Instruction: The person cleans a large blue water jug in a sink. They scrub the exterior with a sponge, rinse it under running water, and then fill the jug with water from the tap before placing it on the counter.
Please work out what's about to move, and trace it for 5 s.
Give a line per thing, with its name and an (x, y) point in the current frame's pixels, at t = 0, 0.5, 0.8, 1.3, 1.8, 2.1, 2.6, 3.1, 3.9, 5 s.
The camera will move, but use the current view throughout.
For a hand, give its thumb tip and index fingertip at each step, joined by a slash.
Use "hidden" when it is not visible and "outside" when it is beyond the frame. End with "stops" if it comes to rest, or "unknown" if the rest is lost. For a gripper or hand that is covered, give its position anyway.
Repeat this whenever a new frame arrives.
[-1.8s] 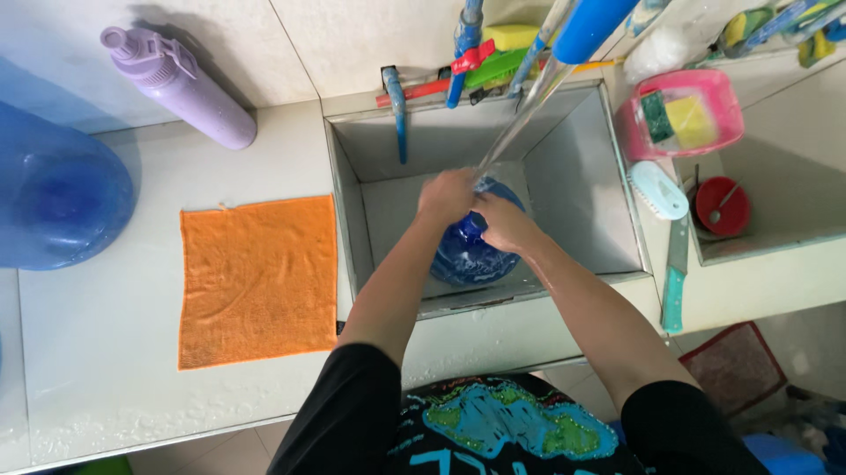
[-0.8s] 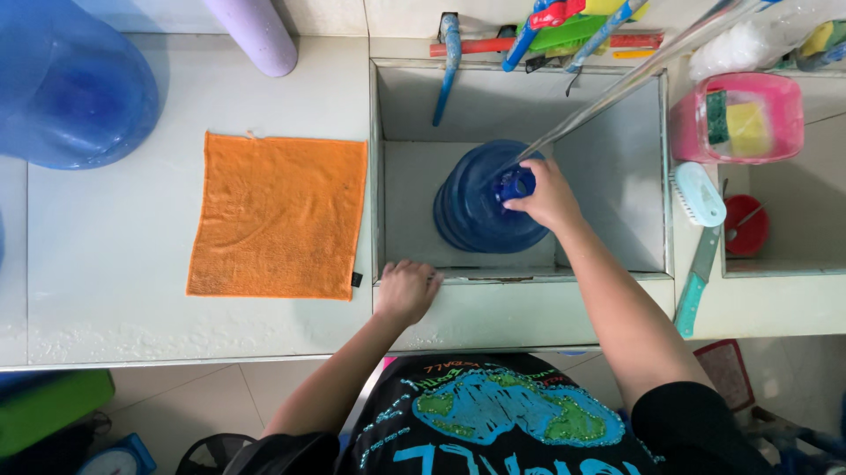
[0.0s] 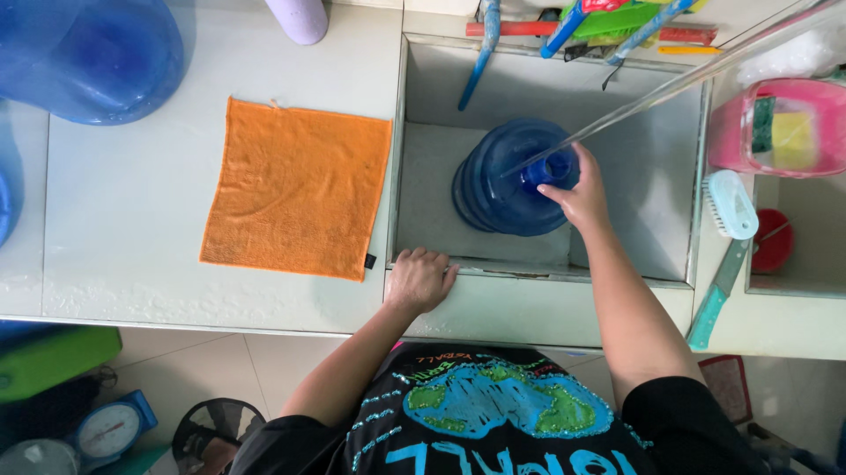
large blue water jug: (516, 178) (494, 189) stops
left hand: (456, 268)/(440, 270) (456, 268)/(440, 270) (453, 270)/(437, 271) (453, 269)/(435, 270) (449, 274)/(429, 276) (452, 276)/(435, 276) (440, 269)/(429, 273) stops
right hand: (539, 189)/(568, 145) (508, 203)/(545, 169) (502, 213)/(554, 187) (500, 210)/(550, 191) (553, 268)/(569, 266) (570, 275)/(579, 286) (573, 277)/(582, 286) (572, 278)/(583, 285) (574, 271)/(584, 280) (577, 271)/(589, 281)

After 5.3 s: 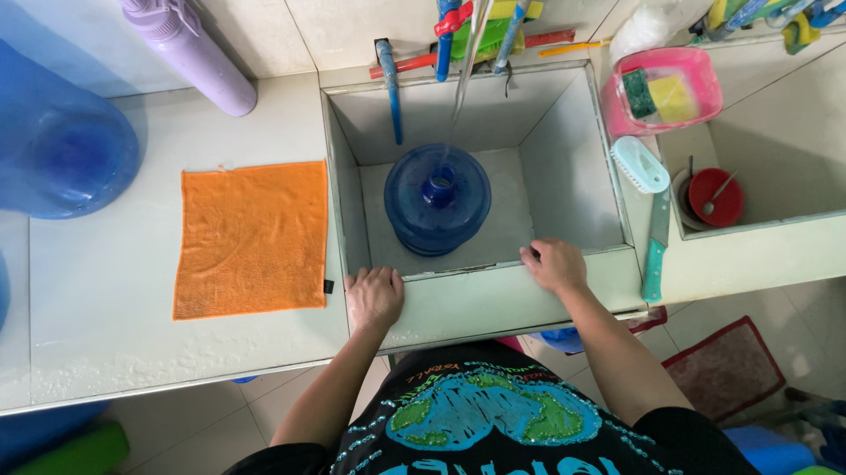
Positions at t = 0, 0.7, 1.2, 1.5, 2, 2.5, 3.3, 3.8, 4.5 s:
right hand: (523, 250)/(536, 256) (521, 252)/(534, 257) (523, 253)/(535, 257) (523, 251)/(536, 257) (447, 179)/(443, 175) (426, 130)/(425, 143) (500, 235)/(502, 231) (453, 197)/(454, 157) (436, 199)/(428, 179)

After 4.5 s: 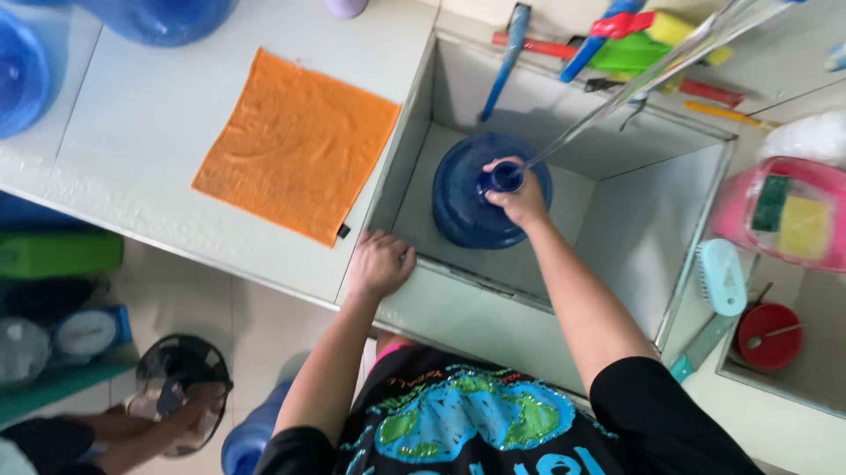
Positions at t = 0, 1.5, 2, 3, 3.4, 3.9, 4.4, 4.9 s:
large blue water jug: (489, 190) (501, 213) (656, 223) (567, 226) (628, 251) (585, 196) (657, 182) (750, 209)
red tap valve handle: (621, 25) (621, 25) (616, 7) (624, 7) stops
left hand: (411, 246)/(400, 252) (590, 15)/(567, 50) (618, 22)/(574, 42) (411, 226)/(400, 233) (429, 216)/(443, 161) (594, 333)/(715, 153) (780, 456)/outside outside
right hand: (489, 192)/(492, 168) (509, 219)/(530, 193) (681, 242)/(721, 203) (561, 210)/(589, 183) outside (605, 257)/(598, 227) (586, 261)/(579, 230) (598, 250)/(591, 219)

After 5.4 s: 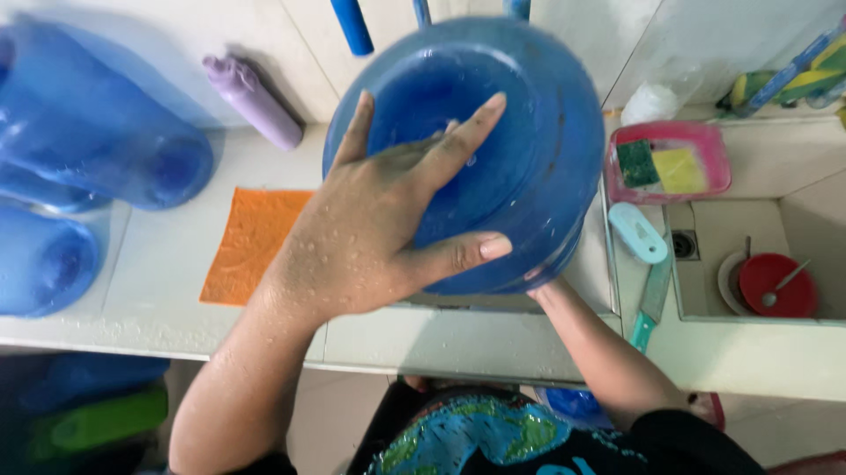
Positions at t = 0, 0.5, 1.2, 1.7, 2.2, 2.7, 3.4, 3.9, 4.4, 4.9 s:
large blue water jug: (465, 158) (488, 163) (491, 162) (492, 167) (507, 220) (439, 240) (431, 243) (431, 243) (434, 222) (433, 227)
red tap valve handle: (429, 85) (429, 85) (429, 85) (429, 85) (429, 85) (429, 85) (441, 82) stops
left hand: (514, 244)/(498, 90) (532, 257)/(517, 90) (551, 269)/(535, 99) (493, 283)/(476, 121) (395, 269)/(375, 227) (395, 269)/(387, 245) (365, 306)/(360, 294) (364, 300)/(359, 290) stops
right hand: (489, 235)/(479, 215) (493, 241)/(484, 219) (492, 254)/(486, 230) (524, 241)/(520, 214) (597, 192)/(612, 165) (426, 237)/(433, 209) (431, 87)/(441, 88) (469, 234)/(508, 229) (448, 233)/(492, 213) (443, 243)/(486, 232)

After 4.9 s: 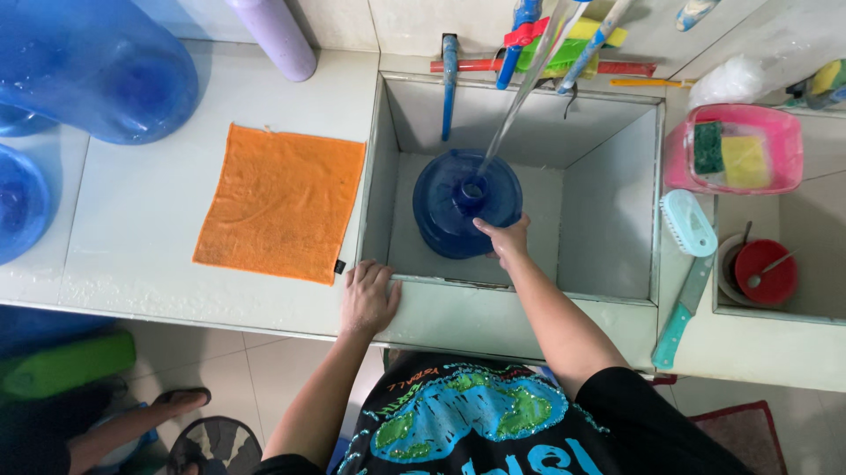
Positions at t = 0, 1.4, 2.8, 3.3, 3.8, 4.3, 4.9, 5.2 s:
right hand: (476, 222)/(519, 212) (533, 36)/(524, 36) (491, 223)/(520, 187) (481, 210)/(492, 192) (479, 138)/(485, 142) (495, 231)/(511, 186) (483, 239)/(508, 190) (483, 239)/(507, 190)

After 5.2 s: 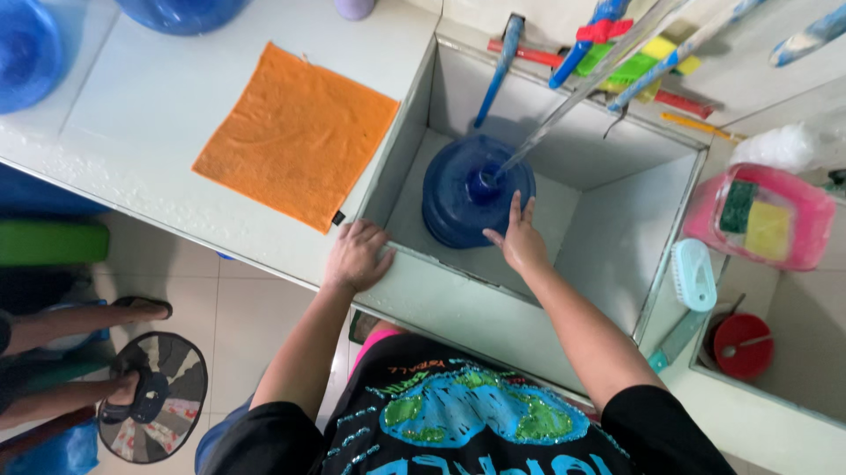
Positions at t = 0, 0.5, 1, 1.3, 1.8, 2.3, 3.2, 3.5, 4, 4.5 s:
large blue water jug: (477, 191) (476, 189) (476, 195) (474, 195) (475, 196) (478, 194) (476, 185) (476, 187) (489, 214) (611, 244)
left hand: (391, 250)/(386, 236) (390, 252)/(384, 237) (389, 257)/(383, 242) (388, 257)/(382, 243) (389, 256)/(382, 241) (392, 256)/(386, 242) (508, 184)/(512, 158) (513, 181)/(514, 176) (544, 56)/(537, 76) (594, 18)/(577, 53)
right hand: (484, 233)/(520, 191) (482, 232)/(518, 191) (483, 235)/(518, 194) (481, 233)/(517, 191) (482, 234)/(517, 192) (484, 233)/(519, 191) (520, 171)/(526, 143) (489, 203)/(522, 175) (508, 210)/(534, 192) (646, 251)/(690, 234)

